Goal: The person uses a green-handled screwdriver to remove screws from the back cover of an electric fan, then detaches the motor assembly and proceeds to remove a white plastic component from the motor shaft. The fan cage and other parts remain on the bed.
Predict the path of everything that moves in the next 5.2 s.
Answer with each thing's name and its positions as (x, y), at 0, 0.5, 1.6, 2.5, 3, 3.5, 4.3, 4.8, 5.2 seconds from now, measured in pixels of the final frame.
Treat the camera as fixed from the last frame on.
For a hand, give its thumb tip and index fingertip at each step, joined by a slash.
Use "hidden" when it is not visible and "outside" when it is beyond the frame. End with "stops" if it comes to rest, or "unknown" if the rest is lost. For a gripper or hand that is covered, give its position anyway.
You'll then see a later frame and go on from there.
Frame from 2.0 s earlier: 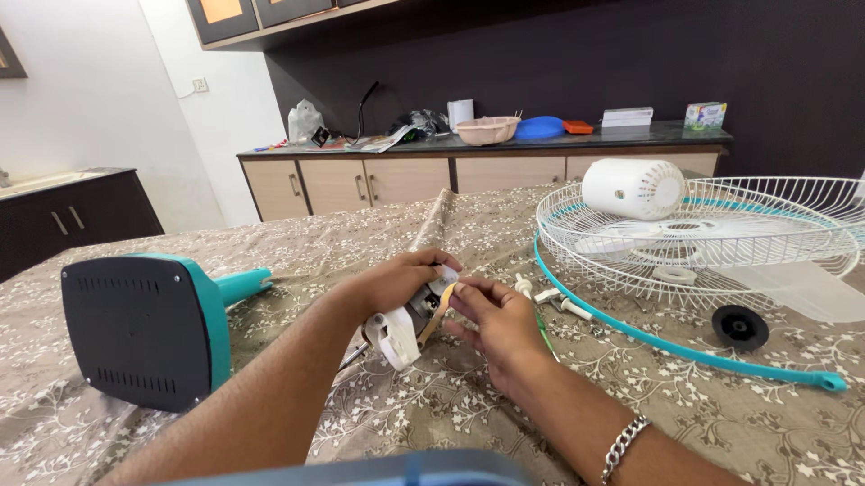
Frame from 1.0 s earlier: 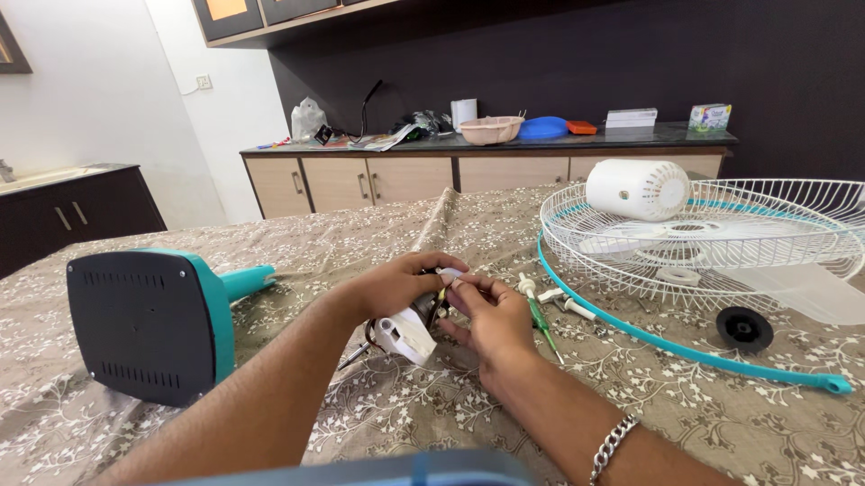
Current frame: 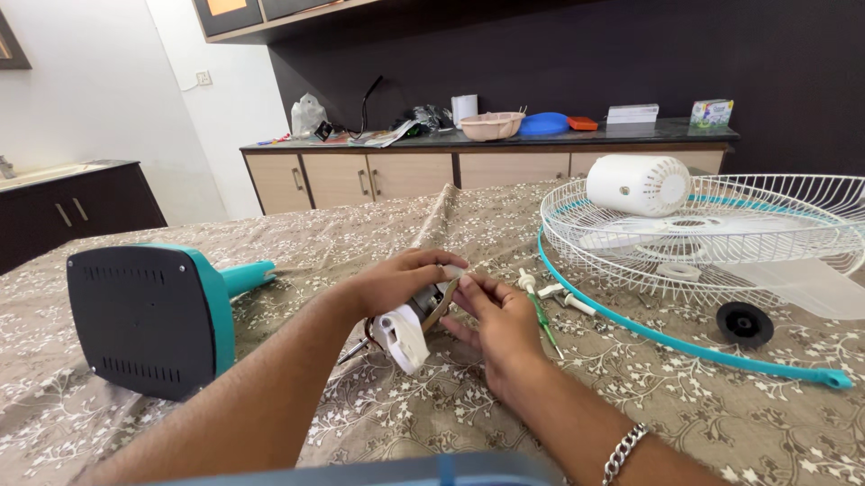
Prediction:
green-handled screwdriver: (545, 321) (545, 321) (545, 321) (545, 321) (545, 321) (545, 321) (541, 317) (515, 225) (495, 262)
flat brass link arm: (441, 305) (442, 309) (440, 311) (459, 300) (460, 300) (458, 301) (461, 310) stops
left hand: (445, 276)/(462, 268) (456, 297)/(462, 270) (458, 287)/(467, 272) (456, 282)/(464, 269) (459, 282)/(464, 269) (454, 280)/(461, 267) stops
right hand: (466, 283)/(459, 283) (469, 287)/(464, 284) (466, 289)/(462, 282) (465, 279)/(464, 280) (462, 277)/(459, 280) (462, 275)/(459, 277) (530, 317)/(543, 313) (512, 229)/(516, 223) (477, 275)/(489, 254)

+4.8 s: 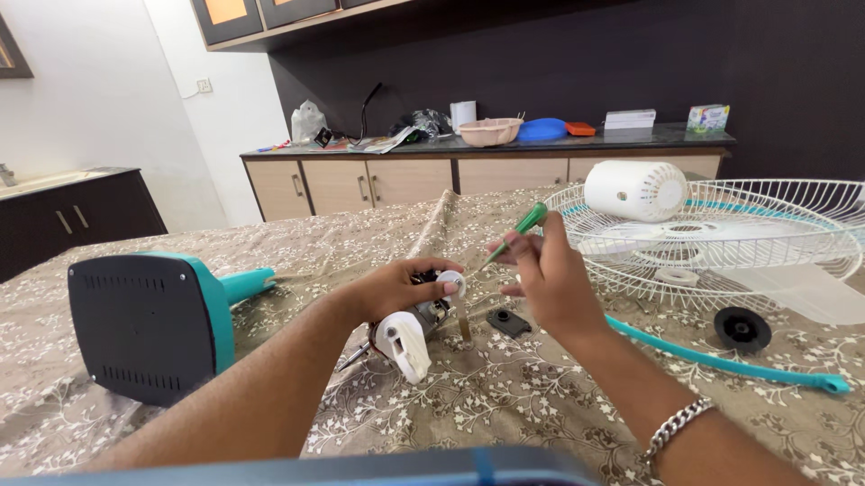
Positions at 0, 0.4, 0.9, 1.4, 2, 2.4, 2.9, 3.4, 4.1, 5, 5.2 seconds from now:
green-handled screwdriver: (515, 234) (495, 271) (494, 286) (494, 284) (488, 287) (488, 283) (482, 285) (474, 276) (470, 275) (470, 264) (468, 266)
flat brass link arm: (462, 319) (465, 318) (465, 318) (465, 318) (469, 320) (469, 317) (469, 321) (469, 320) (469, 320) (462, 315) (452, 304)
left hand: (455, 289)/(463, 273) (453, 286)/(459, 271) (456, 287)/(461, 272) (452, 288)/(458, 273) (455, 288)/(460, 272) (454, 287)/(461, 272) (453, 286)/(460, 272) (456, 287)/(460, 270) (455, 285)/(461, 272) (450, 275)/(460, 270) (449, 272)/(460, 271)
right hand: (512, 237)/(516, 231) (478, 283)/(489, 262) (475, 295)/(496, 272) (477, 293)/(498, 269) (469, 295)/(488, 275) (470, 292)/(491, 264) (466, 294)/(479, 266) (477, 289)/(465, 246) (462, 283)/(453, 250) (465, 280)/(455, 240) (463, 272)/(448, 241)

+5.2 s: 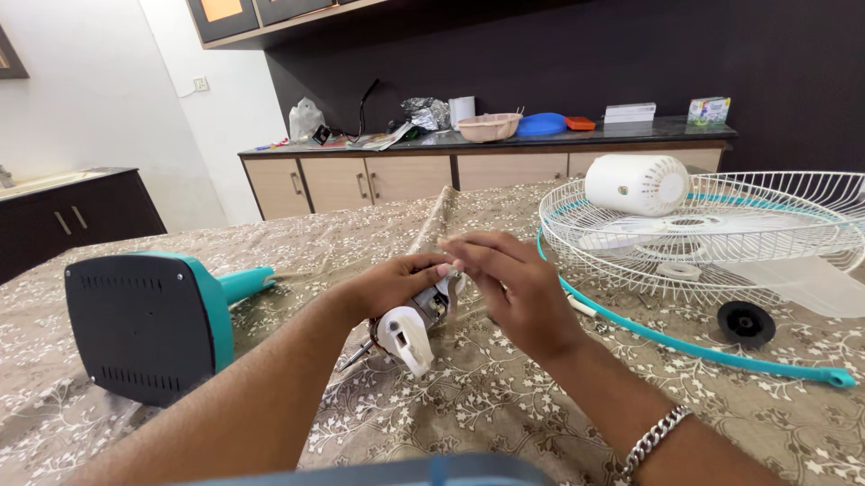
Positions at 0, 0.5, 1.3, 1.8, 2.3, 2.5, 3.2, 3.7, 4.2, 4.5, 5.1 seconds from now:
green-handled screwdriver: (467, 261) (462, 267) hidden hidden hidden (459, 272) (478, 255) (479, 281) (483, 289) (485, 294) (490, 295)
flat brass link arm: (451, 301) (444, 311) (443, 314) (444, 313) (443, 308) (444, 310) (446, 314) (445, 310) (441, 317) (435, 313) (432, 303)
left hand: (449, 268)/(460, 268) (447, 269)/(460, 267) (450, 272)/(457, 268) (448, 271)/(454, 266) (441, 268)/(447, 265) (446, 268)/(454, 272) (450, 273)/(458, 266) (450, 273)/(460, 267) (456, 292)/(463, 270) (455, 292)/(463, 270) (449, 300)/(459, 270)
right hand: (462, 268)/(446, 237) (464, 265)/(453, 238) (456, 276)/(452, 247) (466, 282)/(456, 258) (452, 281)/(456, 259) (449, 282)/(441, 261) (453, 263)/(468, 261) (453, 306)/(455, 281) (454, 312)/(450, 314) (452, 315)/(454, 312) (477, 298)/(454, 301)

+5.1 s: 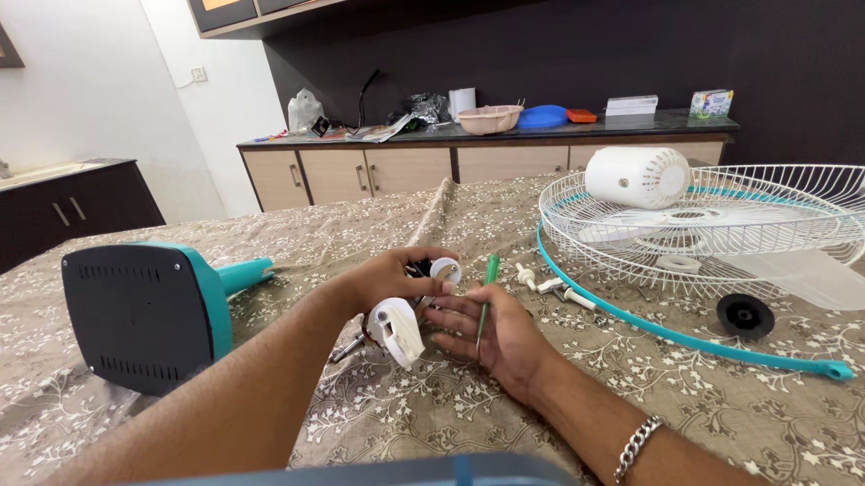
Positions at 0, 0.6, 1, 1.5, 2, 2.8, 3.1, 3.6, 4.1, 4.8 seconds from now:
green-handled screwdriver: (488, 288) (504, 266) (499, 274) (489, 277) (475, 253) (473, 259) (489, 257) (495, 257) (484, 261) (476, 254)
flat brass link arm: (430, 296) (443, 281) (442, 282) (440, 284) (444, 279) stops
right hand: (475, 290)/(452, 293) (481, 271)/(483, 264) (476, 277)/(478, 269) (467, 279)/(472, 268) (472, 260)/(462, 227) (469, 264)/(456, 219) (473, 265)/(474, 245) (490, 265)/(494, 251) (485, 273)/(487, 242) (475, 273)/(446, 240)

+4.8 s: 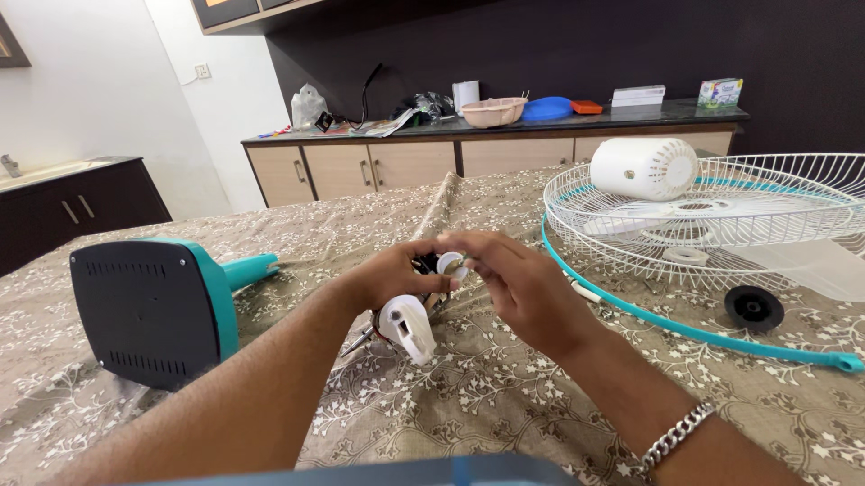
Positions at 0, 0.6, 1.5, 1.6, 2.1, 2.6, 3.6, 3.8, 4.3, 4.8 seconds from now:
fan motor assembly with white bracket: (419, 300) (417, 300) (433, 307) (434, 306) (424, 302) (419, 305) (404, 309) (411, 310) (411, 310) (416, 295)
green-handled screwdriver: (480, 248) (474, 242) (546, 291) (548, 294) hidden hidden hidden hidden (533, 316) (533, 316)
flat brass link arm: (449, 271) (448, 273) (461, 318) (464, 317) (444, 327) (431, 333) hidden hidden hidden hidden
left hand: (453, 288)/(450, 261) (453, 292)/(453, 259) (456, 345)/(486, 264) (454, 342)/(479, 265) (388, 280)/(345, 278) (359, 297)/(340, 281) (364, 303)/(360, 276) (404, 335)/(389, 286) (426, 367)/(393, 280) (436, 306)/(380, 285)
right hand: (479, 267)/(450, 234) (463, 253)/(466, 228) (532, 296)/(541, 291) (535, 297)/(541, 294) (494, 291)/(488, 266) (451, 347)/(473, 273) (468, 339)/(475, 338) (469, 336)/(475, 328) (522, 270)/(530, 276) (525, 309)/(527, 296)

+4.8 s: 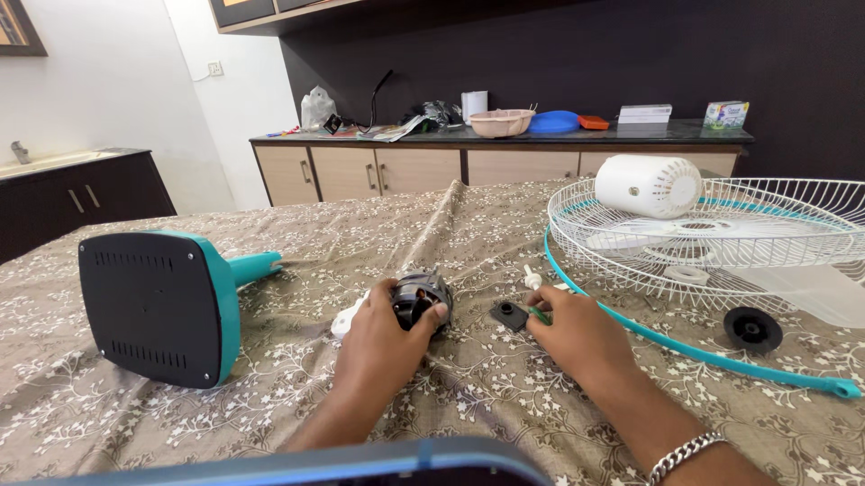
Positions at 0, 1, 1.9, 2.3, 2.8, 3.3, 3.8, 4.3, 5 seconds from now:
fan motor assembly with white bracket: (422, 300) (448, 300) (433, 290) (442, 292) stops
small black gearbox cover: (510, 316) (528, 306) (411, 308) (413, 306) (412, 302) (412, 299) (415, 303) (421, 306) (430, 324)
left hand: (442, 311)/(387, 288) (438, 292)/(428, 264) (400, 314)/(396, 299) (400, 320)/(399, 296) (403, 310)/(399, 292) (418, 316)/(407, 285) (426, 319)/(404, 291) (427, 324)/(419, 288) (421, 353)/(396, 318)
right hand: (529, 319)/(531, 307) (514, 312)/(530, 312) (447, 324)/(450, 305) (454, 328)/(457, 314) (449, 340)/(454, 325) (447, 340)/(440, 312) (515, 271)/(523, 261) (483, 311)/(484, 290) (437, 353)/(448, 319)

